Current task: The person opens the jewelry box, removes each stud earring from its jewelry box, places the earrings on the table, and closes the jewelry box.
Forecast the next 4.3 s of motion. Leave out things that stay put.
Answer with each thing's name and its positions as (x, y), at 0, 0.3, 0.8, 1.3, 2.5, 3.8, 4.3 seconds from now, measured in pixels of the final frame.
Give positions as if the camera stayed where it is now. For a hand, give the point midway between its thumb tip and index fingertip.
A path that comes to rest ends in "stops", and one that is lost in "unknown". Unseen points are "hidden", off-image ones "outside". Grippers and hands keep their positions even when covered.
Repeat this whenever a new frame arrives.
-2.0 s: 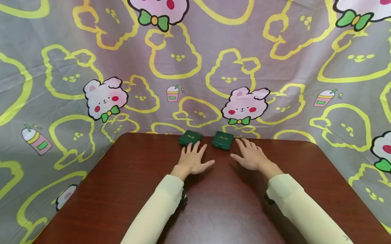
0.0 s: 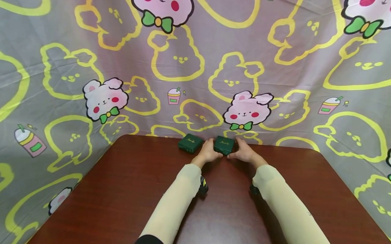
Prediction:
green jewelry box lid with gold lettering: (224, 144) (224, 143) (225, 146) (224, 147) (225, 148) (222, 156) (222, 159)
green jewelry box base with black insert: (223, 151) (223, 151) (224, 152) (223, 154) (223, 156) (221, 166) (221, 169)
left hand: (218, 147) (218, 148) (218, 149) (218, 151) (218, 152) (215, 160) (215, 162)
right hand: (230, 147) (229, 147) (231, 148) (231, 150) (232, 151) (230, 160) (231, 163)

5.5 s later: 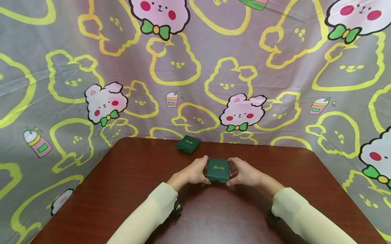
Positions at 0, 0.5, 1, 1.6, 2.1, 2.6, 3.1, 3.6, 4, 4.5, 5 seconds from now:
right hand: (227, 172) (227, 175) (229, 176) (229, 174) (224, 172) (218, 175) stops

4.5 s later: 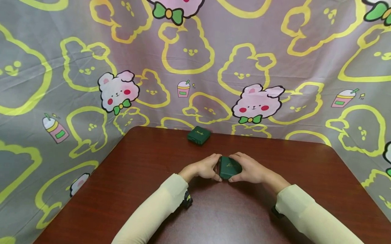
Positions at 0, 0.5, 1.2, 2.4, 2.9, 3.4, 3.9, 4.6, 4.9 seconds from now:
green jewelry box lid with gold lettering: (230, 166) (231, 166) (231, 166) (232, 166) (232, 166) (232, 166) (233, 165) (238, 163) (240, 163)
right hand: (228, 169) (229, 168) (229, 168) (230, 169) (230, 168) (230, 169) (231, 169) (236, 165) (238, 165)

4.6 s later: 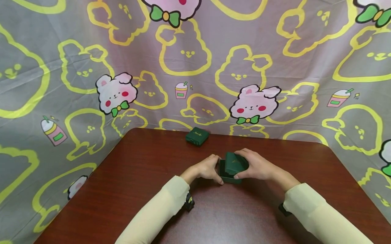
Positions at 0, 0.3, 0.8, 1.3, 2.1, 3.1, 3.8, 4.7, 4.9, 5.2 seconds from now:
green jewelry box lid with gold lettering: (236, 163) (238, 163) (241, 162) (246, 161) (252, 160) (255, 159) (259, 157) (262, 156) stops
right hand: (234, 165) (236, 165) (239, 164) (245, 162) (249, 161) (253, 160) (257, 158) (260, 157) stops

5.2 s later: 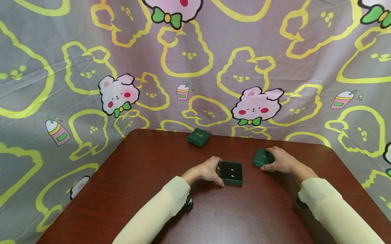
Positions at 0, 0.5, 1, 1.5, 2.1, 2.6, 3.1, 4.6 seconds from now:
right hand: (264, 159) (265, 157) (267, 154) (261, 155) (248, 162) (239, 167) (235, 172) (233, 174)

